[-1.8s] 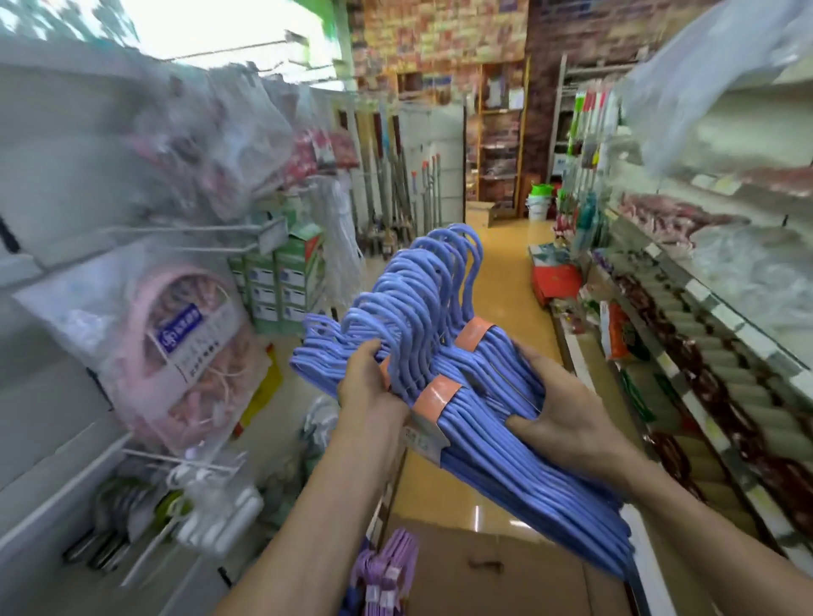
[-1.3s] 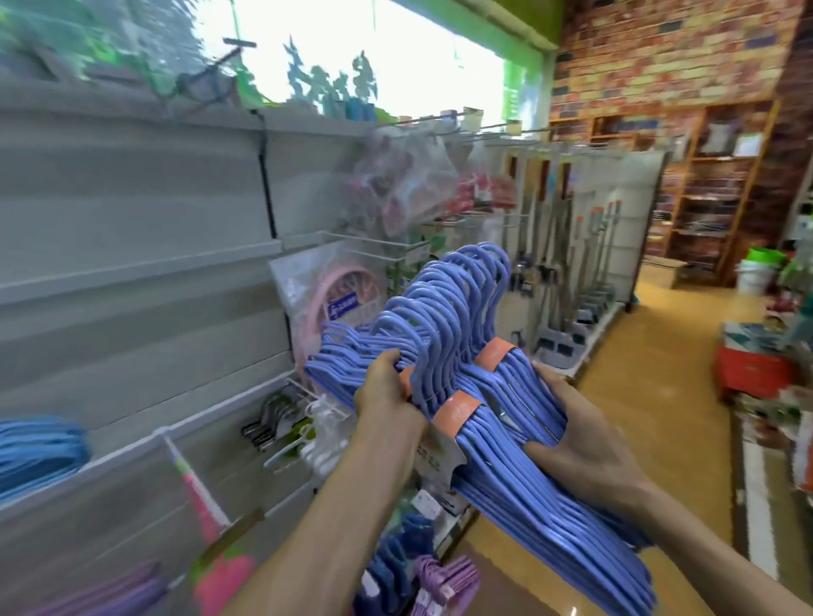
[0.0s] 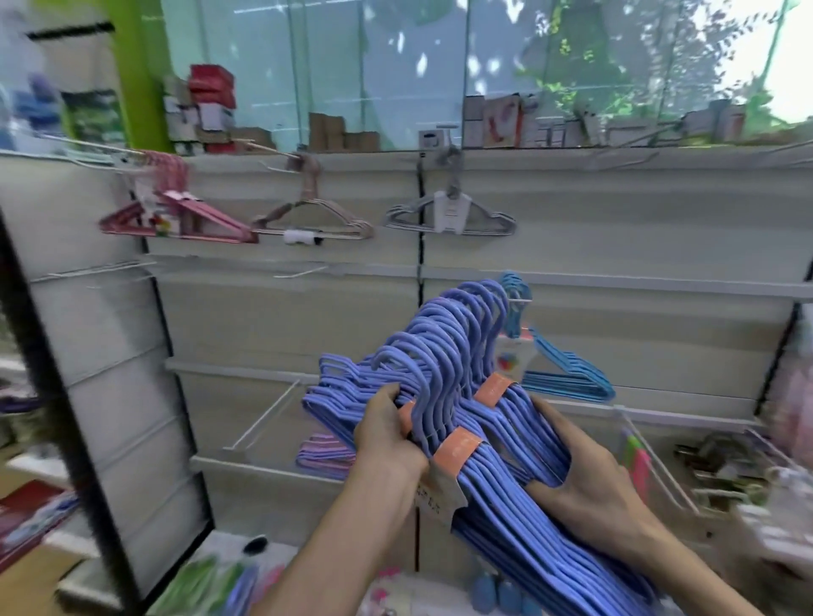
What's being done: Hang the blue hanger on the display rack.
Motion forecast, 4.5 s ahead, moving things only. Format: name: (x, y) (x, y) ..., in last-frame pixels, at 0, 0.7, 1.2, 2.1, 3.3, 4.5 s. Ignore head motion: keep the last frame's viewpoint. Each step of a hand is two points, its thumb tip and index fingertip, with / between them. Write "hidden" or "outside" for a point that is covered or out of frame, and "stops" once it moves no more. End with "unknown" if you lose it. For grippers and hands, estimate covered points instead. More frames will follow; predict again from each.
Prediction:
bundle of periwinkle blue hangers: (467, 438) (309, 394) (321, 342) (326, 320) (327, 332) (323, 336)
left hand: (411, 388)/(422, 386) (270, 356)/(289, 355) (258, 307)/(291, 310) (277, 302)/(300, 301) (284, 312)/(311, 319) (281, 321)/(297, 325)
right hand: (530, 490)/(527, 395) (343, 416)/(355, 355) (341, 356)/(357, 317) (337, 326)/(354, 301) (336, 338)/(351, 309) (353, 306)/(353, 301)

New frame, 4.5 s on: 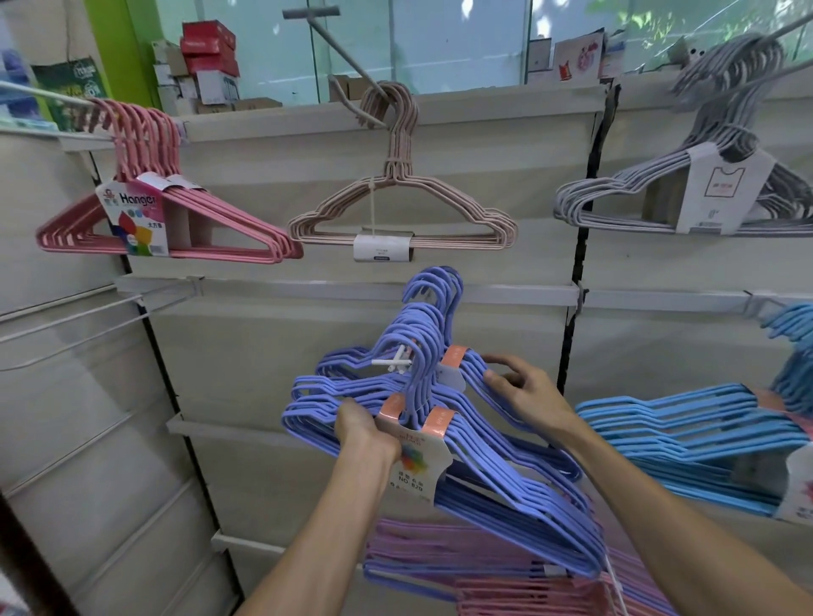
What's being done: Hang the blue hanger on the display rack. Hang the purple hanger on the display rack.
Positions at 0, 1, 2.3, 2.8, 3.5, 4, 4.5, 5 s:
bundle of periwinkle blue hangers: (432, 425) (424, 440) (415, 420) (409, 421) (376, 448) (474, 474) hidden hidden
left hand: (354, 399)/(378, 399) (332, 402)/(346, 424) (387, 381)/(388, 365) (384, 379)/(388, 366) (399, 434)/(415, 421) (764, 569)/(785, 555) unknown
right hand: (484, 371)/(478, 358) (462, 387)/(475, 360) (450, 378)/(442, 379) (450, 381)/(443, 385) (528, 472)/(532, 457) outside unknown

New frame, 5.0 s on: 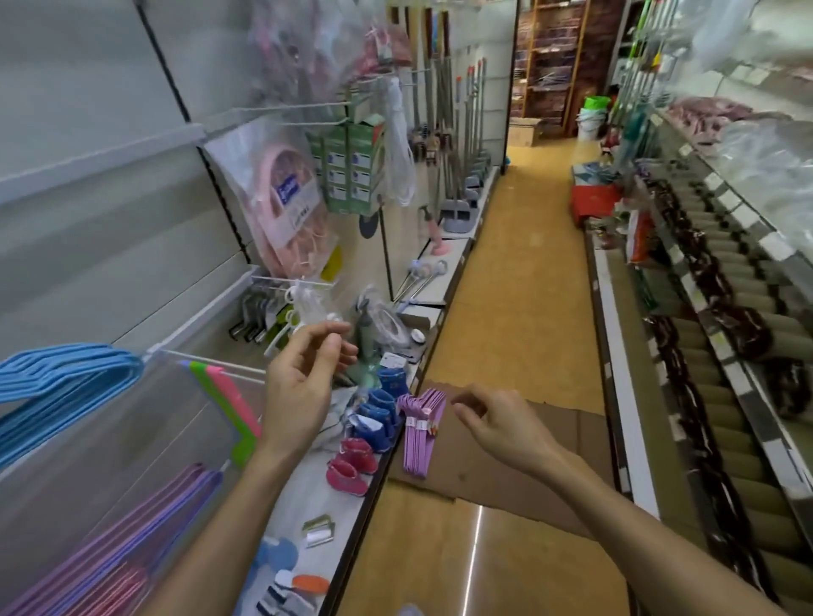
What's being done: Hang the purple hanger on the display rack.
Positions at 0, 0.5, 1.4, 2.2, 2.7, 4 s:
left hand: (334, 339)/(350, 330) (401, 270)/(411, 263) (422, 384)/(428, 381) (424, 408)/(418, 400) (422, 405)/(415, 396) (442, 408)/(436, 400)
right hand: (457, 404)/(449, 403) (475, 342)/(473, 343) (458, 420)/(454, 420) (438, 447)/(437, 449) (445, 453)/(446, 451) (425, 452)/(431, 449)

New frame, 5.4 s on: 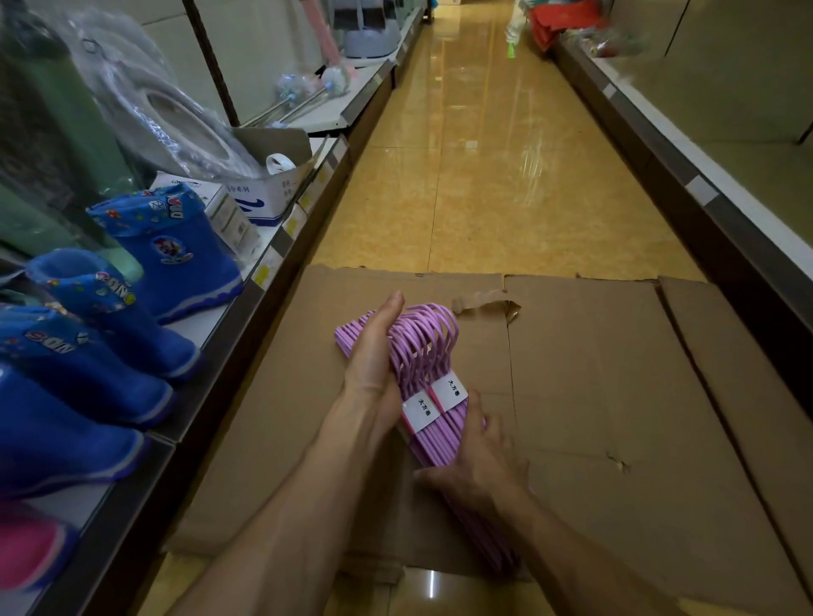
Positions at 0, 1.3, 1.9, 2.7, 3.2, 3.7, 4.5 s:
bundle of purple hangers: (429, 406) (436, 359) (377, 354) (379, 89) hidden hidden hidden
left hand: (412, 301)/(441, 322) (346, 348)/(354, 373) (240, 282)/(269, 282) outside unknown
right hand: (410, 471)/(474, 384) (491, 407)/(483, 320) (478, 403)/(431, 336) (677, 81)/outside unknown

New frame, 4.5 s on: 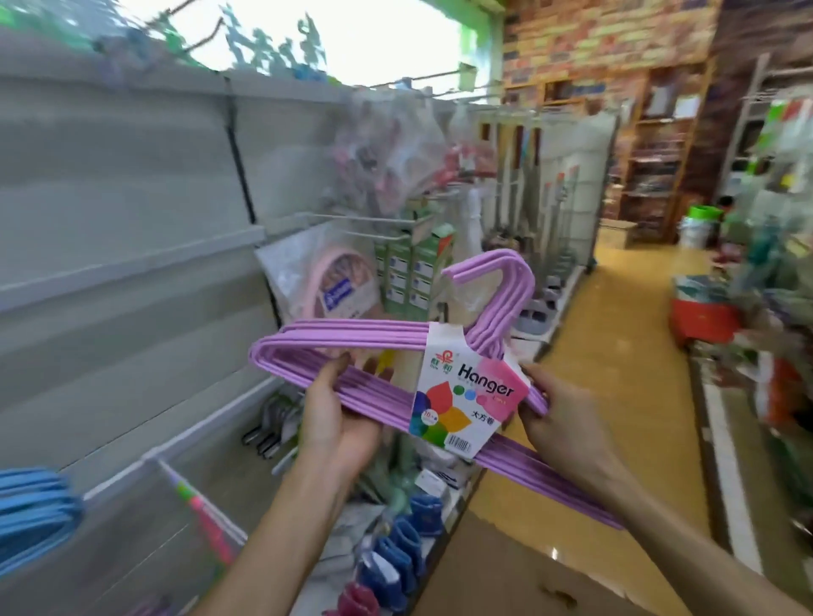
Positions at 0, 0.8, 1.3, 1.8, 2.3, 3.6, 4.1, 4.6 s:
bundle of purple hangers: (451, 394) outside hidden hidden hidden hidden hidden hidden
right hand: (518, 409)/(502, 368) outside unknown

